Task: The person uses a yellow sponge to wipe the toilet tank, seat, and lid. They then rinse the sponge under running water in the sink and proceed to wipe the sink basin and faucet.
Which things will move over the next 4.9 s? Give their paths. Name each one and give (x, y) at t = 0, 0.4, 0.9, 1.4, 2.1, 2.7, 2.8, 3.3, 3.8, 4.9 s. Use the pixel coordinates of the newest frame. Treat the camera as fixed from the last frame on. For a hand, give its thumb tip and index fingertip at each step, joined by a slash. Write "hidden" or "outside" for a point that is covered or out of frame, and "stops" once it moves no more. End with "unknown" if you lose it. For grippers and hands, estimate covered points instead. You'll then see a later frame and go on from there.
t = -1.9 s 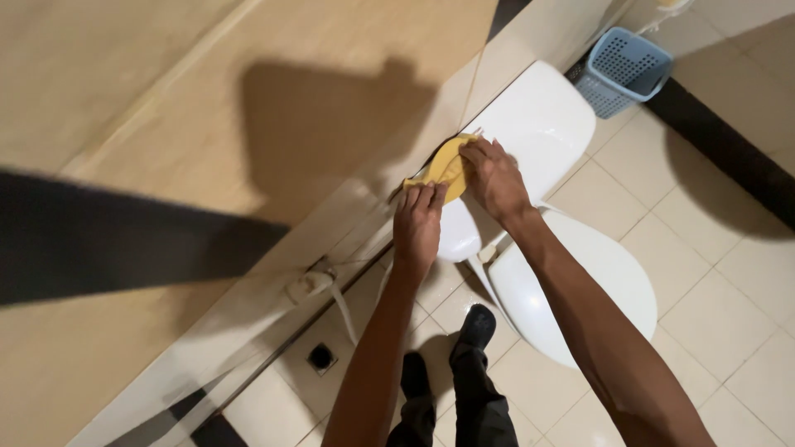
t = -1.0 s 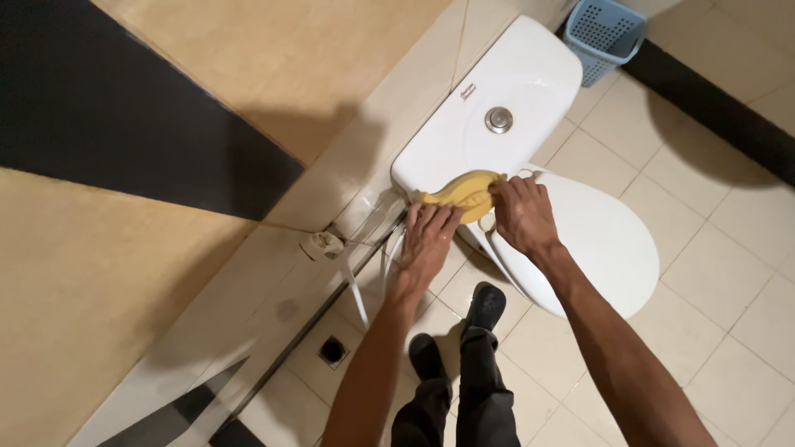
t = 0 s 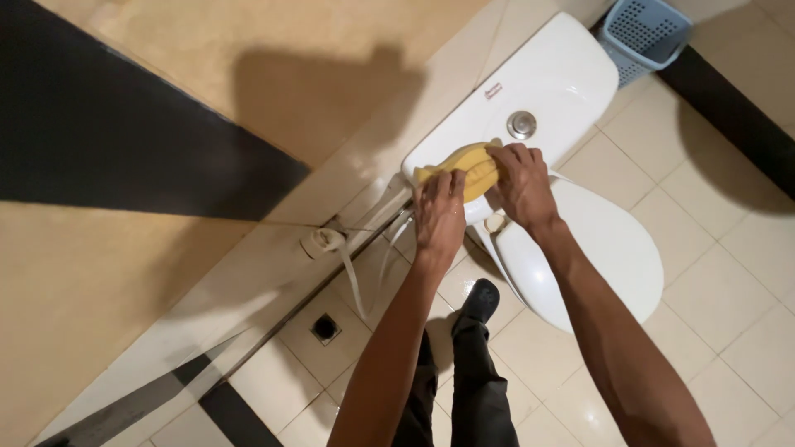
yellow sponge: (471, 171) (477, 193) (466, 173) (524, 190) (545, 155) (535, 180) (527, 184) (465, 192) (469, 189) (542, 249)
left hand: (453, 201)/(458, 174) (457, 226)/(466, 191) (444, 200)/(455, 172) (492, 234)/(511, 192) (539, 201)/(537, 166) (515, 215)/(525, 181) (500, 209)/(514, 181) (438, 211)/(452, 183) (435, 214)/(453, 182) (509, 271)/(527, 246)
right hand: (497, 184)/(491, 149) (500, 211)/(503, 171) (496, 197)/(483, 166) (552, 198)/(547, 175) (568, 150)/(561, 121) (556, 206)/(566, 164) (546, 211)/(558, 170) (484, 217)/(496, 182) (489, 216)/(500, 186) (565, 264)/(568, 237)

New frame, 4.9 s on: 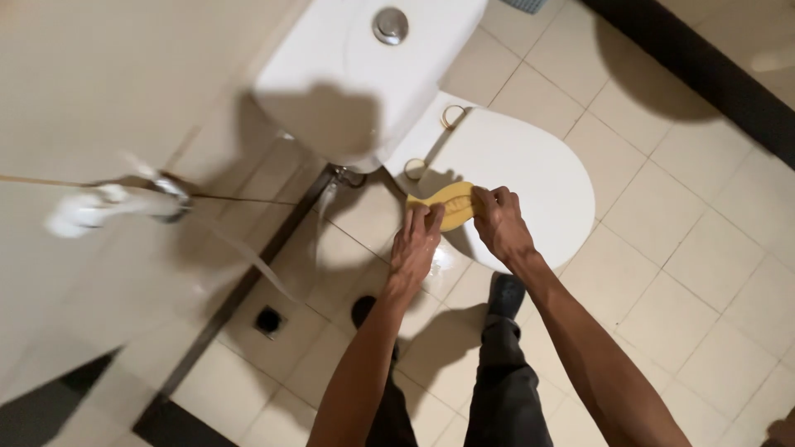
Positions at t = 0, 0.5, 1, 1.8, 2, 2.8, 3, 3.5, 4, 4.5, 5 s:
yellow sponge: (451, 205) (452, 203) (467, 203) (496, 172) (491, 178) (476, 214) (491, 198) (511, 167) (510, 179) (466, 215) (444, 246)
left hand: (423, 235)/(434, 205) (440, 231)/(438, 204) (449, 224)/(456, 202) (483, 182)/(482, 169) (473, 194)/(479, 179) (451, 229)/(462, 213) (471, 210)/(478, 196) (494, 174)/(499, 159) (482, 187)/(486, 172) (449, 230)/(453, 217) (422, 261)/(432, 242)
right hand: (477, 216)/(474, 186) (467, 221)/(472, 182) (479, 219)/(473, 195) (511, 192)/(507, 167) (506, 193)/(503, 171) (492, 231)/(485, 209) (507, 217)/(503, 192) (526, 190)/(525, 163) (526, 198)/(522, 172) (483, 234)/(478, 211) (465, 263)/(458, 241)

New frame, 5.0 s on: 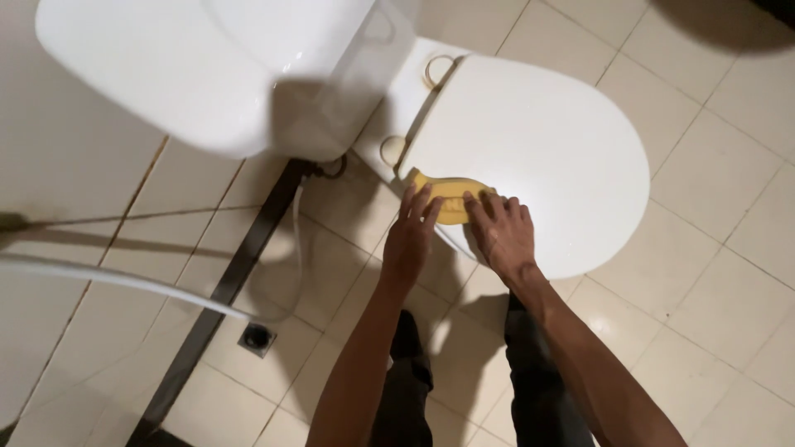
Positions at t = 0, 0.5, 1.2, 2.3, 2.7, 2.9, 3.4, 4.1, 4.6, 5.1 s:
yellow sponge: (451, 200) (539, 145) (536, 162) (500, 212) (501, 213) (503, 213) (507, 213) (511, 216) (551, 193) (559, 184)
left hand: (424, 218)/(436, 194) (513, 160)/(520, 141) (512, 164)/(523, 150) (469, 222)/(481, 212) (481, 217)/(488, 210) (479, 219)/(491, 209) (482, 223)/(492, 211) (484, 225)/(499, 212) (523, 199)/(535, 183) (533, 202)/(540, 171)
right hand: (476, 221)/(469, 193) (549, 181)/(559, 146) (557, 184)/(563, 154) (516, 239)/(516, 212) (517, 241)/(520, 211) (517, 242)/(522, 212) (524, 240)/(524, 216) (528, 238)/(531, 211) (569, 221)/(574, 184) (569, 207)/(580, 163)

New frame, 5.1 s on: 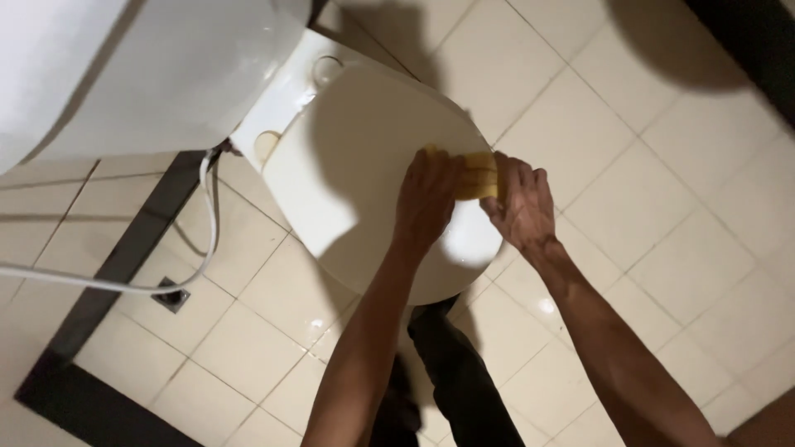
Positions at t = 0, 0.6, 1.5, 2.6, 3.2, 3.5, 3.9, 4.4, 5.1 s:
yellow sponge: (473, 175) (418, 222) (375, 157) (425, 181) (447, 209) (374, 215) (301, 232) (299, 226) (311, 205)
left hand: (446, 191)/(453, 159) (404, 249)/(392, 217) (382, 190)/(355, 158) (431, 210)/(411, 189) (445, 244)/(431, 221) (371, 242)/(353, 223) (309, 257)/(287, 240) (308, 254)/(284, 235) (311, 233)/(299, 212)
right hand: (484, 200)/(495, 154) (445, 220)/(429, 194) (404, 158)/(379, 132) (441, 171)/(426, 163) (466, 199)/(443, 187) (397, 209)/(373, 192) (323, 217)/(297, 209) (317, 214)/(295, 208) (329, 193)/(310, 183)

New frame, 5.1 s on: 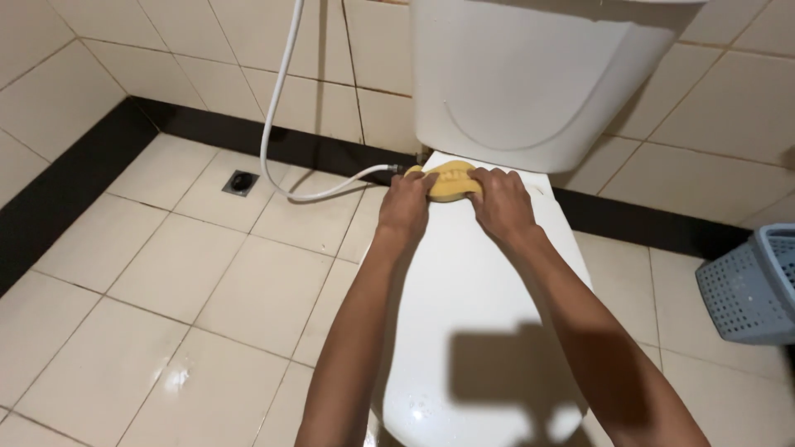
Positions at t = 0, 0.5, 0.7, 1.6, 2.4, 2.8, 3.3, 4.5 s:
yellow sponge: (451, 181) (435, 272) (430, 281) (475, 235) (528, 209) (548, 232) (567, 281) outside
left hand: (417, 195)/(436, 173) (398, 292)/(415, 263) (395, 300)/(411, 270) (436, 250)/(455, 226) (488, 239)/(504, 201) (515, 243)/(529, 222) (531, 299)/(547, 277) outside
right hand: (472, 194)/(474, 171) (460, 288)/(459, 260) (457, 302)/(457, 271) (498, 253)/(502, 233) (553, 227)/(559, 205) (568, 249)/(570, 224) (593, 301)/(587, 272) outside

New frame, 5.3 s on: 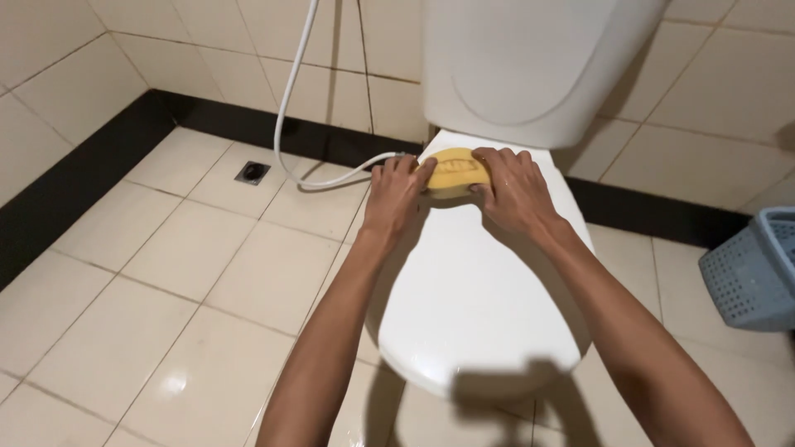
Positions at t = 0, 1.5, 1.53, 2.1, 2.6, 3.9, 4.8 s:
yellow sponge: (455, 171) (370, 296) (369, 299) (421, 261) (483, 192) (410, 282) (476, 359)
left hand: (414, 199)/(432, 160) (326, 311)/(350, 286) (325, 316)/(349, 290) (378, 278)/(397, 250) (449, 216)/(458, 182) (367, 307)/(389, 270) (446, 415)/(449, 352)
right hand: (474, 191)/(477, 158) (393, 324)/(396, 290) (391, 329)/(394, 294) (446, 289)/(449, 253) (502, 207)/(508, 180) (432, 305)/(428, 267) (512, 371)/(484, 331)

